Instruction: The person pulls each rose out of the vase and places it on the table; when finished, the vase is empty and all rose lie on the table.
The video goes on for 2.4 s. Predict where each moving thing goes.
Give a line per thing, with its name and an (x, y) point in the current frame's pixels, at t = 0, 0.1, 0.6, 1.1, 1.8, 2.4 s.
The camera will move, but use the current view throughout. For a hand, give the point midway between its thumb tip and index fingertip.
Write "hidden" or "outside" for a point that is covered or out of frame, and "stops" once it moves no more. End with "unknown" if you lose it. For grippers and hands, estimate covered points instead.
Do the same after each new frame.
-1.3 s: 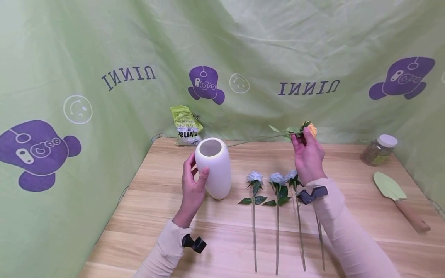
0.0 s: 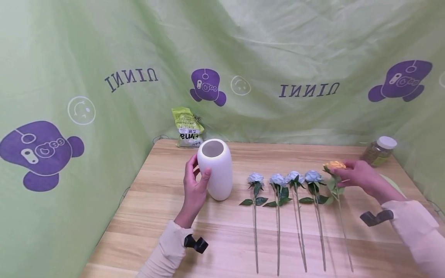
orange rose: (337, 190) (337, 191) (337, 197) stops
left hand: (204, 161) (204, 161) (204, 161) (204, 161) (204, 161) (191, 155)
right hand: (333, 171) (333, 174) (335, 183) (333, 185) (338, 178) (346, 173)

